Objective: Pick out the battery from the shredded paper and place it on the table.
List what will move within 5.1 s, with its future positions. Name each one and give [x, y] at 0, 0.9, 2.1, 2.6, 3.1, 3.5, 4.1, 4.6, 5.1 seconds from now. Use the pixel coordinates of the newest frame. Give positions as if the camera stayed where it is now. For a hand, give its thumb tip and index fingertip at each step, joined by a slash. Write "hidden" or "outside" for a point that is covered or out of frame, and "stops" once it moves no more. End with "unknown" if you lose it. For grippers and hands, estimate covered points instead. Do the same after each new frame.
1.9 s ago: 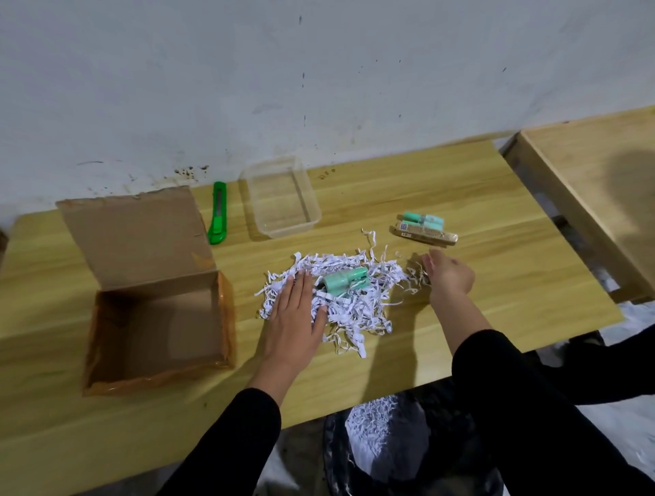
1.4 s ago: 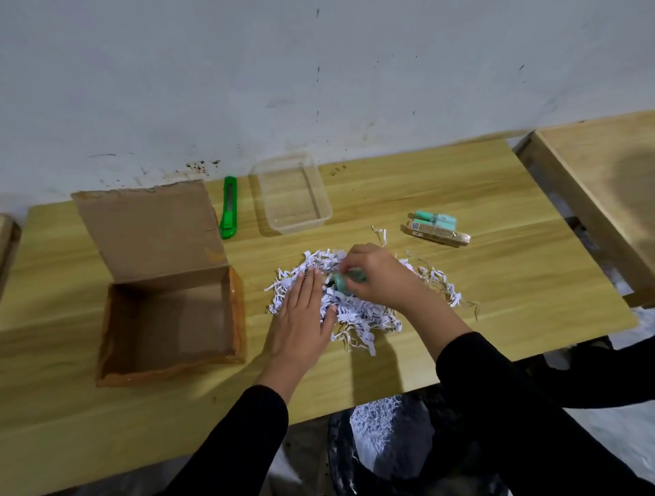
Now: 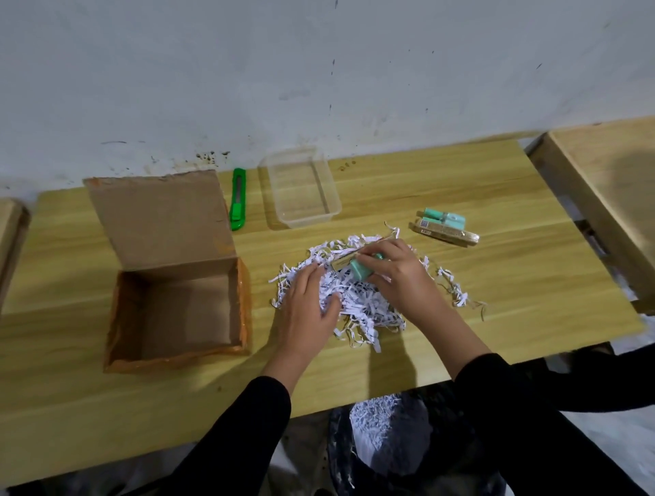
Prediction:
teal battery bundle with gold pack: [364, 265] [361, 277] [372, 256] [406, 190] [379, 199] [369, 207] [374, 221] stops
left hand: [335, 290]/[323, 263] [343, 274]/[346, 256] [331, 274]/[330, 258] [342, 289]/[343, 267] [340, 298]/[345, 280] stops
right hand: [371, 278]/[359, 258] [361, 290]/[358, 262] [373, 270]/[378, 240] [409, 183]/[415, 179] [376, 191]/[383, 185] [362, 206]/[372, 193] [381, 247]/[378, 230] [392, 272]/[389, 265] [390, 235]/[393, 232]

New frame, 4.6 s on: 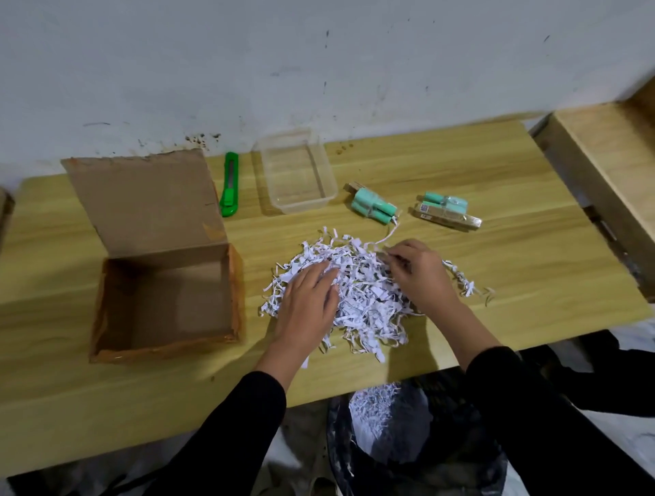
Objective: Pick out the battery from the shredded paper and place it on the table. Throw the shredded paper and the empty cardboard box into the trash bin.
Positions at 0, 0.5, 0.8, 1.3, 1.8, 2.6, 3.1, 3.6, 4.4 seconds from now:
pile of white shredded paper: [353, 289] [353, 289] [353, 289] [353, 289] [359, 291] [347, 281] [346, 334] [487, 459] outside
left hand: [334, 285]/[337, 266] [334, 286]/[337, 267] [334, 285]/[338, 266] [330, 277]/[329, 263] [331, 292]/[314, 256] [339, 285]/[330, 247] [338, 337]/[332, 316] [470, 447]/[468, 420] [470, 457]/[464, 424]
right hand: [391, 258]/[387, 251] [388, 220]/[391, 217] [400, 217]/[398, 222] [399, 254]/[396, 249] [397, 283]/[411, 254] [345, 309]/[345, 241] [362, 341]/[357, 307] [490, 476]/[496, 449] [481, 483]/[507, 434]

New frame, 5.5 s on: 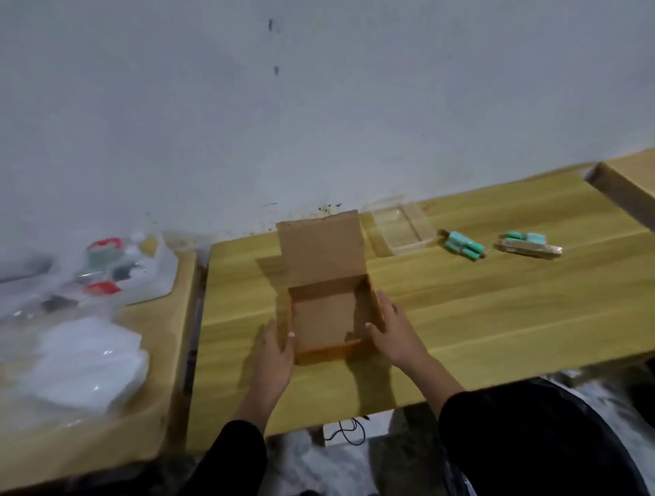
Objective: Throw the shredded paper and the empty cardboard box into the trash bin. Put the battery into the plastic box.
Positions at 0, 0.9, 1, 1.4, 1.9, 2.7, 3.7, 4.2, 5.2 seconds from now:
teal battery bundle with gold pack: [529, 244] [529, 244] [529, 244] [529, 244] [529, 244] [517, 241] [464, 224] [468, 222] [398, 211]
teal battery bundle with gold pack: [464, 245] [464, 245] [464, 245] [464, 245] [464, 245] [464, 245] [451, 237] [454, 233] [393, 228]
open brown cardboard box: [332, 307] outside outside [582, 477] [557, 473] hidden hidden hidden hidden
left hand: [292, 329]/[273, 313] [647, 446]/[641, 410] [614, 473]/[610, 440] [536, 460]/[522, 435] [615, 429]/[604, 398] [381, 229]/[359, 220] [385, 228]/[373, 215] stops
right hand: [366, 321]/[377, 288] outside outside outside [639, 442]/outside [529, 253]/[525, 226] [443, 243]/[457, 218] [445, 238]/[463, 216] [392, 238]/[393, 208]

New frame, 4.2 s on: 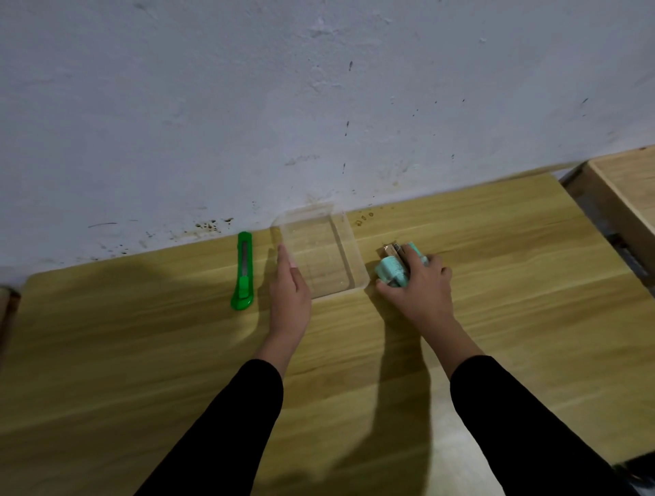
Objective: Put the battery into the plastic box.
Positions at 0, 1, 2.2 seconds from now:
teal battery bundle with gold pack: [411, 256] [316, 234] [316, 230]
teal battery bundle with gold pack: [392, 269] [307, 260] [303, 256]
right hand: [378, 279]/[406, 245] [304, 276]/[310, 228] [311, 266]/[311, 238]

